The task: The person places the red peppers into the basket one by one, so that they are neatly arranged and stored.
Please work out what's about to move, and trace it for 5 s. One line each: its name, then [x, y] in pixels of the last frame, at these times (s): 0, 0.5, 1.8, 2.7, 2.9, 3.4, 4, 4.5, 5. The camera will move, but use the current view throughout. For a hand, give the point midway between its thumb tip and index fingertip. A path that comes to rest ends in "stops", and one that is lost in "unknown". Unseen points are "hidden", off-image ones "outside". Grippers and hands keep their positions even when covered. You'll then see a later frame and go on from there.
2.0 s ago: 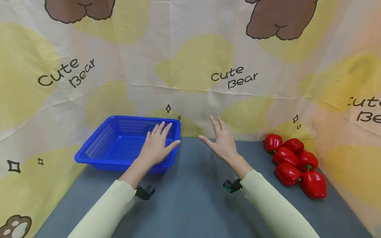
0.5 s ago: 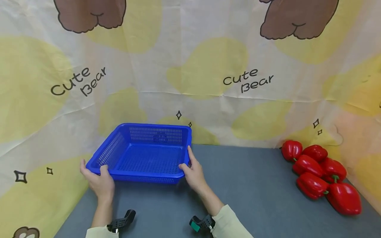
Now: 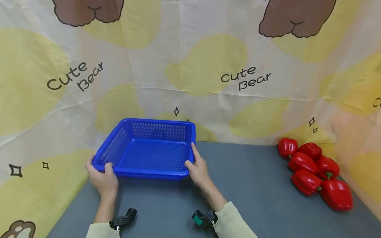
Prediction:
blue plastic basket: [149, 149] [158, 149] [191, 150] [208, 152] [210, 152] [227, 153] stops
left hand: [96, 160] [105, 157] [143, 157] [160, 156] [162, 157] [181, 161] [174, 146] [180, 141] [184, 143]
right hand: [188, 152] [196, 152] [231, 155] [256, 159] [258, 159] [277, 160] [276, 161] [275, 160] [272, 165]

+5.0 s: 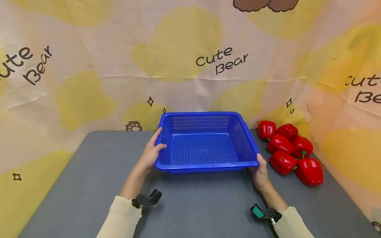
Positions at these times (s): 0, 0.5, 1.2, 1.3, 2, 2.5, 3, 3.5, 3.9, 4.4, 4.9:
right hand: [251, 152] [250, 151] [262, 149] [268, 150] [279, 152] [275, 153] [271, 154] [272, 153] [274, 152] [277, 152] [278, 151]

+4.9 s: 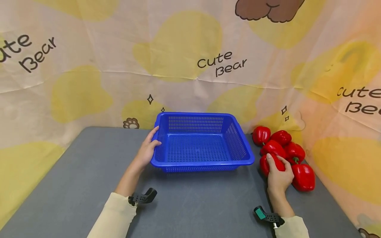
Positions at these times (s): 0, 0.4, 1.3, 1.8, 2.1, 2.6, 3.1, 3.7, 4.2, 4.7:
red bell pepper: [273, 165] [270, 158] [247, 132] [236, 132] [232, 139] [223, 149] [222, 151] [220, 146] [222, 149] [222, 149]
right hand: [272, 155] [269, 148] [243, 121] [231, 121] [225, 129] [213, 143] [214, 148] [217, 142] stops

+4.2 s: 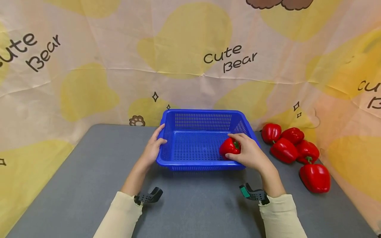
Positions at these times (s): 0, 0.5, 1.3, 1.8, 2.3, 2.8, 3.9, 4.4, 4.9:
right hand: [226, 144] [226, 143] [225, 146] [223, 146] [223, 145] [229, 134] [274, 141] [274, 145] [276, 146]

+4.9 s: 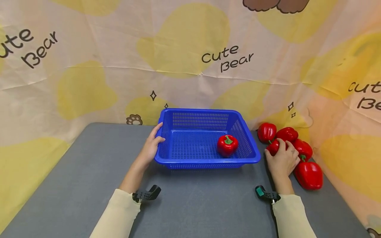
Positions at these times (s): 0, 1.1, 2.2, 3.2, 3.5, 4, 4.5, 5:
red bell pepper: [276, 147] [277, 149] [277, 142] [261, 134] [250, 136] [241, 144] [240, 147] [238, 149]
right hand: [272, 144] [275, 144] [278, 133] [259, 126] [248, 129] [237, 138] [236, 144] [233, 147]

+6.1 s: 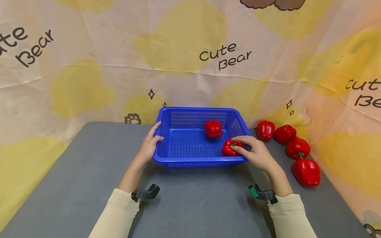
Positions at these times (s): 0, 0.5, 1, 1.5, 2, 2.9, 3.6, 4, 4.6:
large red bell pepper: [306, 173] [306, 173] [306, 173] [305, 170] [307, 172] [308, 174] [308, 174] [311, 172] [317, 165]
right hand: [232, 144] [254, 136] [276, 147] [303, 162] [306, 166] [310, 164] [310, 163] [314, 162] [320, 152]

